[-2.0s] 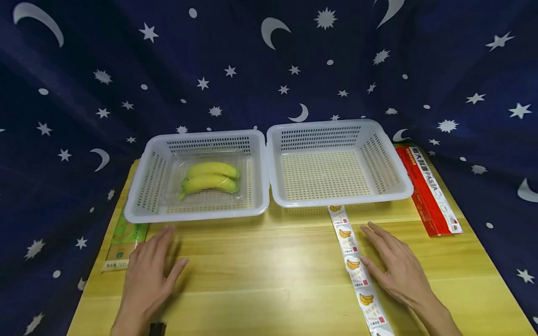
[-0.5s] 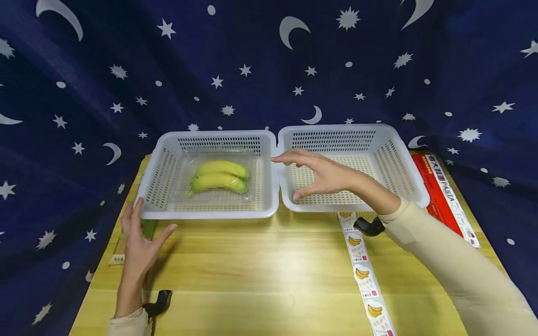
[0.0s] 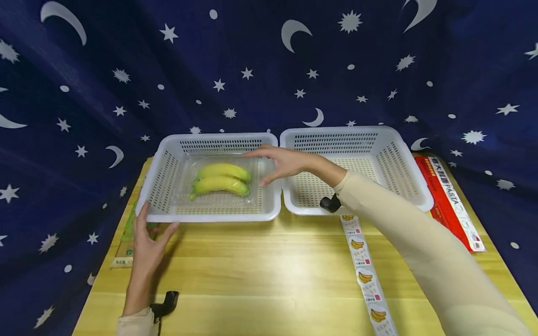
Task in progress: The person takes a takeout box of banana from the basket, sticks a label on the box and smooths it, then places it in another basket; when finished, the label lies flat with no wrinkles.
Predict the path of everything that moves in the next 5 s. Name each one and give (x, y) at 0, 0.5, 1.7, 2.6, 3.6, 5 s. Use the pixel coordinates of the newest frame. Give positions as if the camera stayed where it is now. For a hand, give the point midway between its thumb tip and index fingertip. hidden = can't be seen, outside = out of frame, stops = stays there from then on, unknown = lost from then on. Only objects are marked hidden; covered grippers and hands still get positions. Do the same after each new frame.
clear plastic box of bananas: (220, 180) (220, 180) (217, 181) (216, 177) (234, 184) (288, 283)
right hand: (256, 171) (246, 165) (239, 169) (238, 158) (271, 158) (324, 255)

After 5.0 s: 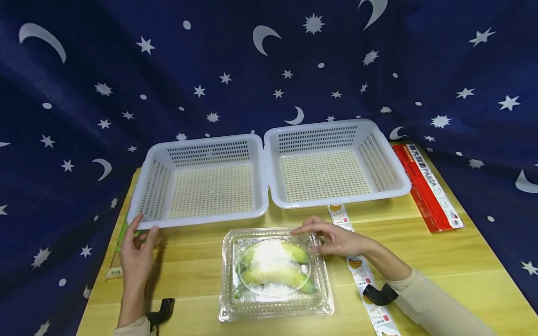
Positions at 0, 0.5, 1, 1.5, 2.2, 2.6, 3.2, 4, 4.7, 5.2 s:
white backing strip of banana labels: (361, 273) (361, 273) (361, 273) (361, 273) (361, 273) (361, 273) (361, 273) (358, 270) (347, 249) (330, 220)
left hand: (149, 223) (149, 224) (150, 223) (143, 227) (226, 244) (262, 245) (268, 249) (269, 250) (266, 251) (278, 258)
right hand: (310, 244) (308, 239) (307, 236) (316, 233) (358, 236) (360, 242) (355, 246) (355, 244) (351, 227) (327, 198)

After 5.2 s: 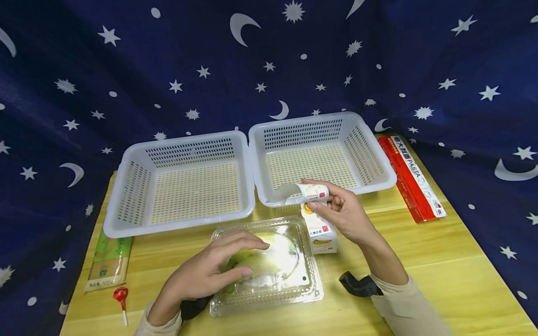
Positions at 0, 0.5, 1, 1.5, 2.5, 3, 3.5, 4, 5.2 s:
white backing strip of banana labels: (318, 217) (299, 227) (296, 234) (295, 238) (284, 242) (283, 242) (276, 239) (279, 228) (353, 236)
banana label sticker: hidden (291, 215) (287, 220) (285, 221) (276, 219) (276, 219) (273, 220) (265, 217) (266, 238)
left hand: (264, 262) (270, 262) (280, 266) (281, 265) (275, 253) (274, 255) (266, 258) (257, 255) (258, 269)
right hand: (314, 195) (294, 187) (283, 203) (280, 207) (279, 219) (280, 219) (278, 221) (282, 214) (363, 252)

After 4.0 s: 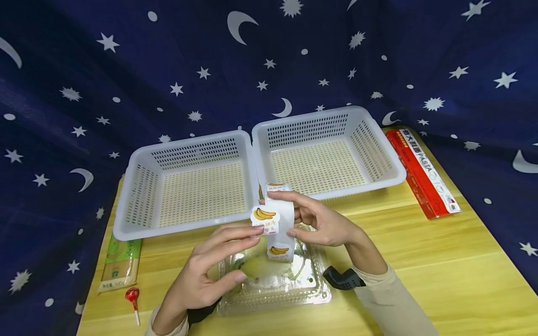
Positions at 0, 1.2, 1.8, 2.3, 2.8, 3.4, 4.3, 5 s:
white backing strip of banana labels: (281, 231) (358, 236) (353, 250) (351, 256) stops
banana label sticker: (265, 219) (266, 239) (266, 239) (266, 241) (269, 250) (273, 263) (273, 267) (273, 268)
left hand: (257, 259) (261, 271) (258, 274) (252, 277) (253, 291) (253, 298) stops
right hand: (285, 215) (371, 252) (364, 259) (374, 234) (329, 243) (281, 267) (280, 274) (279, 274)

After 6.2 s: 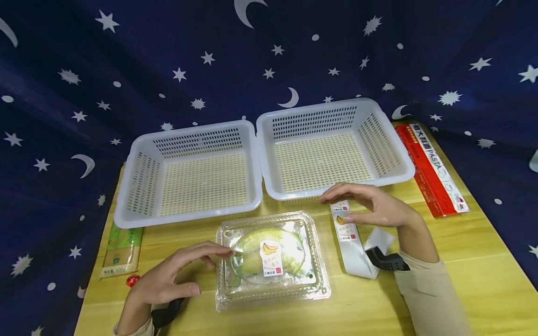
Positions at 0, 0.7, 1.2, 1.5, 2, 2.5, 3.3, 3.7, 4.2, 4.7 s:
clear plastic box of bananas: (272, 259) (272, 259) (272, 259) (278, 258) (278, 258) (278, 261) (297, 245) (309, 186) (323, 134) (325, 133)
banana label sticker: (272, 258) (272, 258) (272, 258) (274, 258) (275, 258) (276, 262) (294, 247) (304, 183) (320, 126) (328, 124)
left hand: (219, 268) (214, 250) (232, 246) (234, 246) (236, 249) (240, 254) (245, 228) (254, 171) (278, 121) (293, 117)
right hand: (342, 209) (430, 161) (414, 159) (404, 166) stops

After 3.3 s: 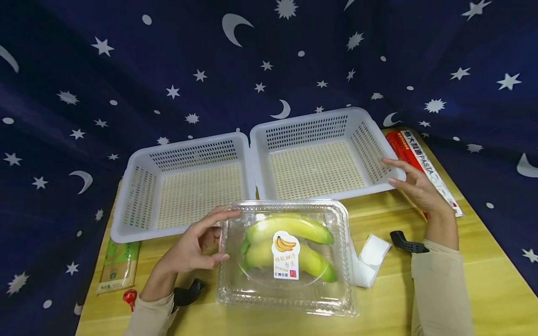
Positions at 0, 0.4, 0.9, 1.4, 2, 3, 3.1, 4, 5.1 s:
clear plastic box of bananas: (287, 254) (296, 195) (311, 144) (314, 142) (317, 155) (323, 164) stops
banana label sticker: (286, 256) (294, 192) (309, 136) (318, 133) (325, 148) (328, 157) stops
left hand: (237, 238) (244, 182) (268, 132) (284, 127) (295, 139) (298, 154) (298, 156) (295, 157) (221, 225)

